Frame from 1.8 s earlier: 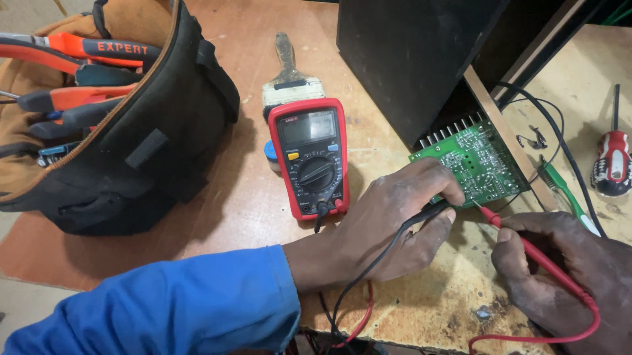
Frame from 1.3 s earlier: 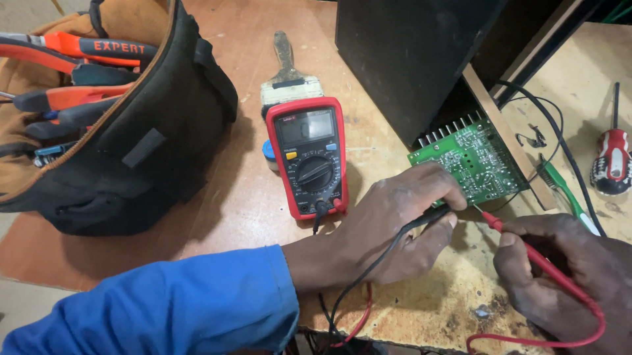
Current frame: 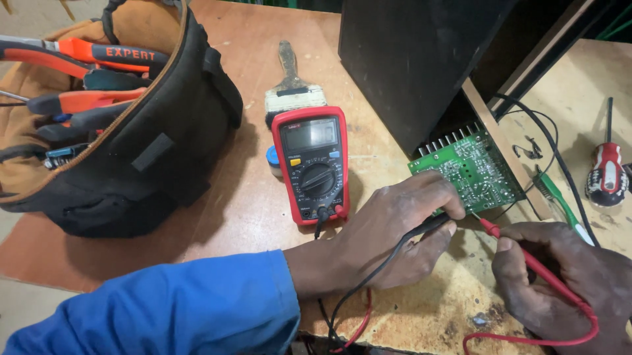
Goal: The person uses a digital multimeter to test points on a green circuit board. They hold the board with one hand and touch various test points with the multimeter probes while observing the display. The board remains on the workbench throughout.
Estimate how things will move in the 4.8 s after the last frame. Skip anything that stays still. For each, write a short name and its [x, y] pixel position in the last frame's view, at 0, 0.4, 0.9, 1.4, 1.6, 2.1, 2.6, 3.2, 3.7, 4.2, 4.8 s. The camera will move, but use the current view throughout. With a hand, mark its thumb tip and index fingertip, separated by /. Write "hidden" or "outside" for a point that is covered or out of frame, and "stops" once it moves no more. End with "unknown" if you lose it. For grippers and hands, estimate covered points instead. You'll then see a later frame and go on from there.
red multimeter probe: [533, 263] [532, 260] [532, 260] [524, 255] [523, 254] [522, 254] [518, 247] [515, 245] [514, 244] [509, 256] [505, 257]
black multimeter probe: [431, 224] [429, 224] [430, 223] [423, 215] [424, 217] [425, 218] [418, 211] [423, 216] [422, 215] [417, 219] [418, 221]
left hand: [449, 226]/[455, 217] [448, 225]/[452, 215] [453, 224]/[455, 214] [443, 215]/[446, 204] [444, 217]/[448, 206] [442, 219]/[448, 207] [439, 209]/[441, 199] [441, 215]/[447, 203] [439, 215]/[446, 202] [429, 222]/[435, 212] [431, 223]/[435, 214]
right hand: [504, 242]/[502, 227] [507, 235]/[500, 221] [509, 234]/[497, 224] [498, 234]/[498, 212] [491, 238]/[495, 217] [490, 235]/[493, 215] [486, 242]/[490, 214] [484, 244]/[490, 207] [499, 247]/[487, 208] [479, 244]/[476, 229] [475, 249]/[474, 229]

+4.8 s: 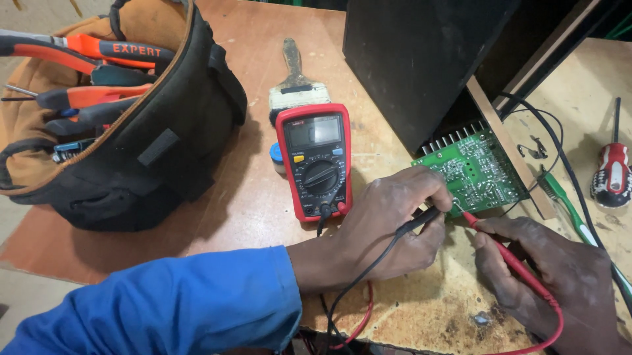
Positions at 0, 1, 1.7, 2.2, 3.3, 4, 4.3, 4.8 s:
red multimeter probe: [508, 256] [518, 266] [533, 270] [528, 264] [520, 265] [534, 265] [540, 263] [548, 264]
black multimeter probe: [421, 219] [425, 226] [430, 227] [430, 225] [431, 224] [441, 206] [447, 208] [457, 213]
left hand: [433, 221]/[438, 212] [440, 232]/[447, 218] [446, 228]/[455, 217] [445, 227]/[456, 216] [448, 226]/[457, 217] [462, 217]/[477, 197] [467, 215]/[487, 191] [473, 223]/[501, 192]
right hand: [478, 248]/[477, 228] [487, 251]/[484, 243] [504, 273]/[496, 246] [503, 258]/[495, 229] [497, 259]/[488, 239] [501, 241]/[524, 241] [513, 234]/[525, 248] [505, 247]/[520, 250]

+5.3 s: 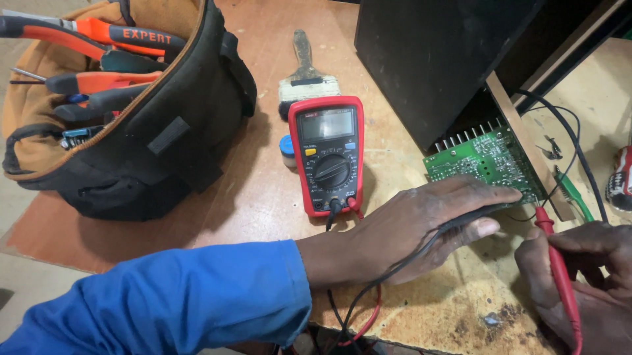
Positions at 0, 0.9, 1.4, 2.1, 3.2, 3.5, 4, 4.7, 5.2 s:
red multimeter probe: [558, 265] [558, 255] [555, 255] [554, 254] [522, 231] [588, 236] [515, 224] [497, 224] [490, 228]
black multimeter probe: [472, 215] [466, 210] [467, 210] [466, 211] [437, 175] [424, 165] [416, 183] [429, 186] [428, 191]
left hand: [489, 226]/[520, 192] [486, 218]/[513, 183] [485, 217]/[515, 181] [483, 217]/[512, 183] [456, 176]/[466, 142] [439, 161]/[444, 128] [440, 166]/[440, 164] [446, 183]/[448, 168] [449, 186]/[449, 172]
right hand: [556, 233]/[561, 242] [521, 238]/[534, 231] [516, 234]/[529, 242] [522, 230]/[542, 232] [487, 232]/[503, 218] [492, 220]/[495, 209] [483, 235]/[493, 199] [472, 222]/[484, 224] [464, 223]/[479, 228]

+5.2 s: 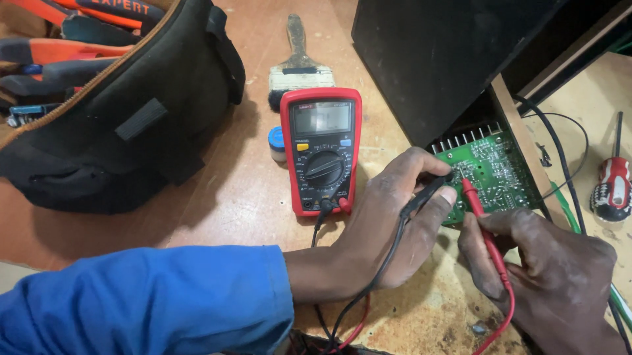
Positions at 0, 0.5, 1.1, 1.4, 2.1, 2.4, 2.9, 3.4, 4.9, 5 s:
red multimeter probe: [486, 234] [491, 240] [515, 256] [496, 243] [499, 253] [489, 265] [485, 265] [505, 269] [505, 260] [506, 260]
black multimeter probe: [427, 193] [426, 196] [426, 184] [422, 185] [418, 184] [415, 177] [417, 181] [412, 182] [419, 203] [419, 202]
left hand: [450, 189]/[449, 174] [450, 191]/[449, 175] [447, 183]/[447, 174] [448, 183]/[448, 174] [444, 182]/[446, 175] [443, 178]/[444, 171] [446, 180]/[446, 173] [444, 184]/[442, 180] [440, 212]/[435, 211] [439, 210]/[434, 209]
right hand: [460, 227]/[474, 233] [464, 234]/[480, 240] [486, 266]/[500, 257] [470, 236]/[485, 239] [466, 244]/[487, 274] [461, 260]/[483, 288] [461, 261]/[482, 282] [485, 254]/[498, 295] [470, 239]/[505, 284] [471, 242]/[508, 288]

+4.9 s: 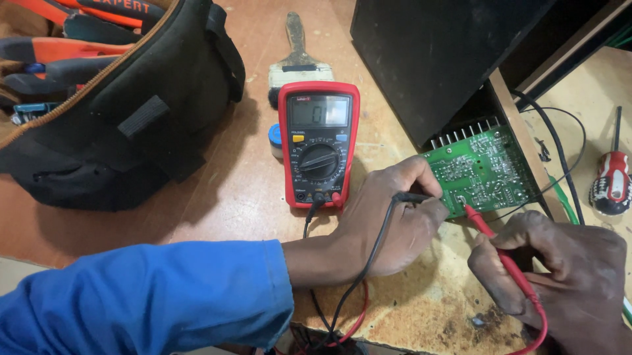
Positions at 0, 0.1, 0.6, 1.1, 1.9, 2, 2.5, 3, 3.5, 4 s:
red multimeter probe: [501, 253] [502, 253] [500, 255] [502, 257] [504, 259] [504, 258] [525, 269] [514, 264] stops
right hand: [467, 233]/[501, 277] [467, 236]/[504, 281] [472, 236]/[505, 262] [477, 229]/[505, 277] [496, 260]/[506, 296] [505, 271]/[497, 280] [514, 313]/[520, 284] [518, 256]/[510, 276] [499, 264]/[516, 295] [506, 241]/[524, 299]

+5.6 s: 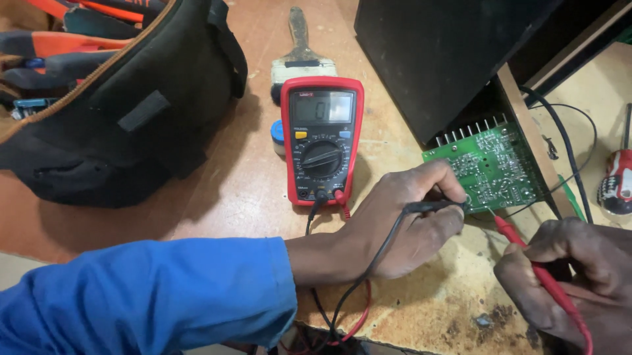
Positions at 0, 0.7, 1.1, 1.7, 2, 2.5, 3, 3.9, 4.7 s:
red multimeter probe: [537, 268] [531, 269] [527, 254] [520, 254] [515, 258] [523, 250] [534, 264] [525, 263] [518, 262]
right hand: [528, 254]/[553, 304] [531, 245]/[550, 305] [526, 232]/[541, 294] [510, 262]/[511, 265] [506, 255]/[515, 286] [494, 258]/[519, 251] [529, 238]/[548, 309] [524, 226]/[536, 310] [484, 229]/[508, 252]

